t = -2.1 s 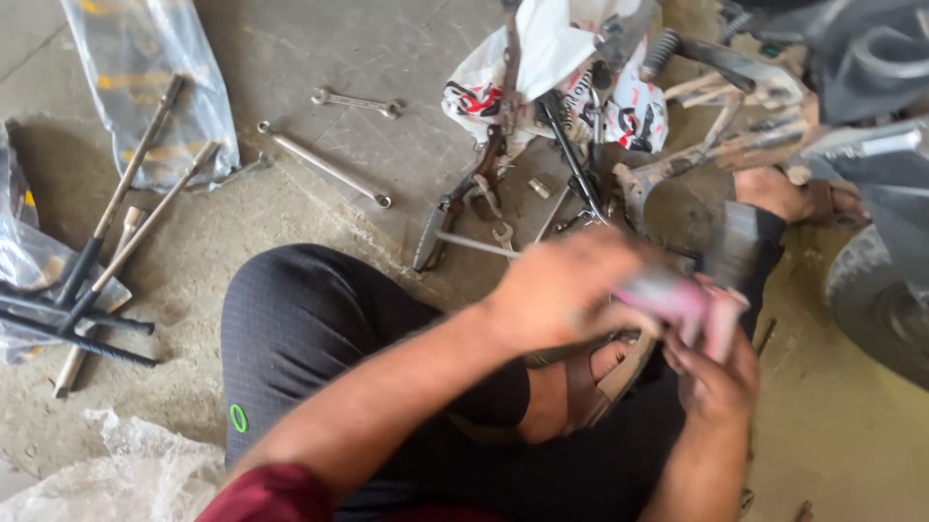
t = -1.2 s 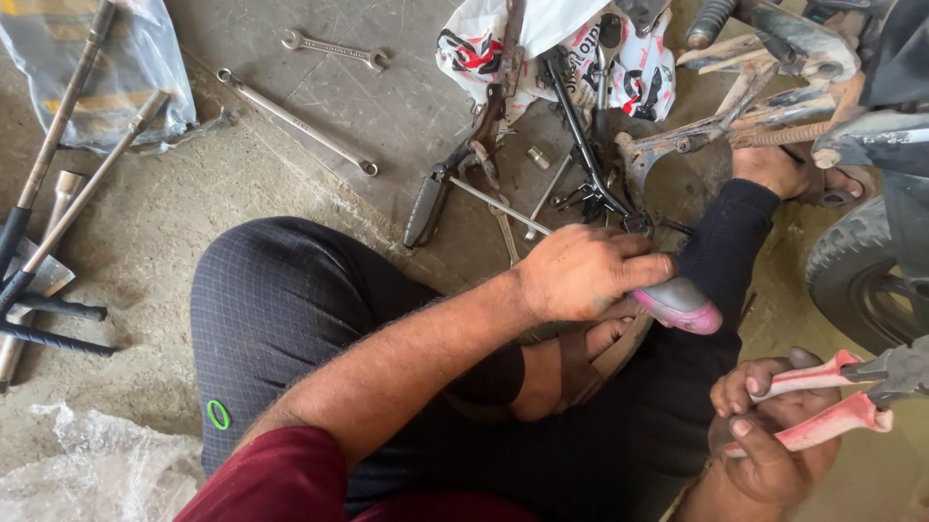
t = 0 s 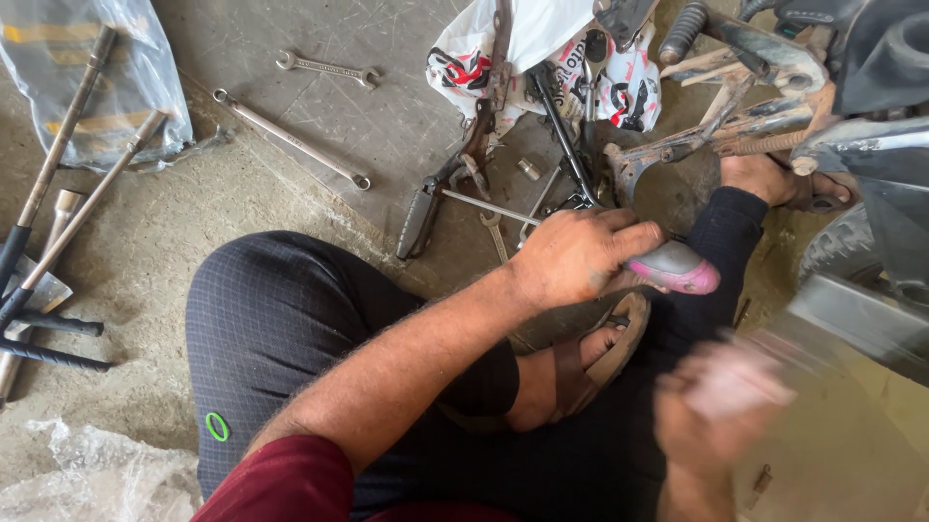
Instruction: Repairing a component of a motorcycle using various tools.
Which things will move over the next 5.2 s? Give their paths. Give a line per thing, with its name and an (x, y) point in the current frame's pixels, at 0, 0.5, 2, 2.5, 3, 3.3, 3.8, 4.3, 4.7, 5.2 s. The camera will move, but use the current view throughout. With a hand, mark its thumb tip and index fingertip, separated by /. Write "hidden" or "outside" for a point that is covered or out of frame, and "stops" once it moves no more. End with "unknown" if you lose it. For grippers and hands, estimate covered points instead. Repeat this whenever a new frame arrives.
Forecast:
long screwdriver with grey and pink handle: (598, 244) (593, 227) (577, 241) (577, 238) (577, 235) (571, 239) (627, 327) (642, 332) (664, 347) (657, 359)
pliers with pale pink handles: (769, 362) (718, 307) (869, 366) (871, 365) (839, 424) (741, 337) (790, 353) (812, 373) (830, 402) (839, 421)
rusty footrest bracket with black rubber peg: (475, 139) (475, 139) (475, 139) (475, 139) (475, 139) (440, 114) (451, 124) (468, 118) (485, 214) (482, 235)
left hand: (644, 283)/(657, 234) (631, 264)/(648, 211) (616, 280)/(637, 245) (610, 278)/(636, 237) (611, 275)/(637, 237) (610, 282)/(632, 245) (576, 302)/(609, 233) (407, 174)/(384, 154) (412, 297)/(386, 263) (411, 337)/(379, 282)
right hand: (716, 392)/(736, 338) (698, 369)/(748, 322) (764, 374)/(870, 330) (769, 380)/(876, 331) (641, 397)/(701, 342) (650, 369)/(705, 325) (689, 347)/(789, 325) (718, 363)/(798, 342) (756, 385)/(812, 363) (768, 409)/(780, 366)

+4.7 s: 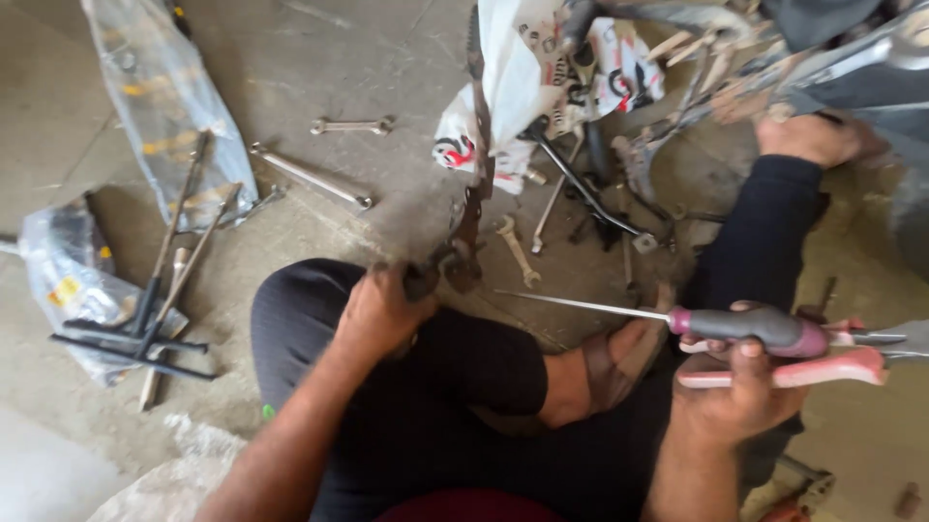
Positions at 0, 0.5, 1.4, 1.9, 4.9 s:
long screwdriver with grey and pink handle: (668, 318) (653, 328) (619, 350) (614, 350) (573, 357)
pliers with pale pink handles: (849, 357) (846, 373) (764, 378) (754, 384) hidden
rusty footrest bracket with black rubber peg: (470, 215) (470, 233) stops
left hand: (434, 297)/(409, 270) (438, 332)/(405, 286) (444, 326)/(414, 285) (445, 324)/(413, 286) (550, 356)/(552, 343)
right hand: (758, 345)/(835, 318) (765, 367)/(783, 323) (705, 377)/(719, 347) (699, 380)/(698, 356) unknown

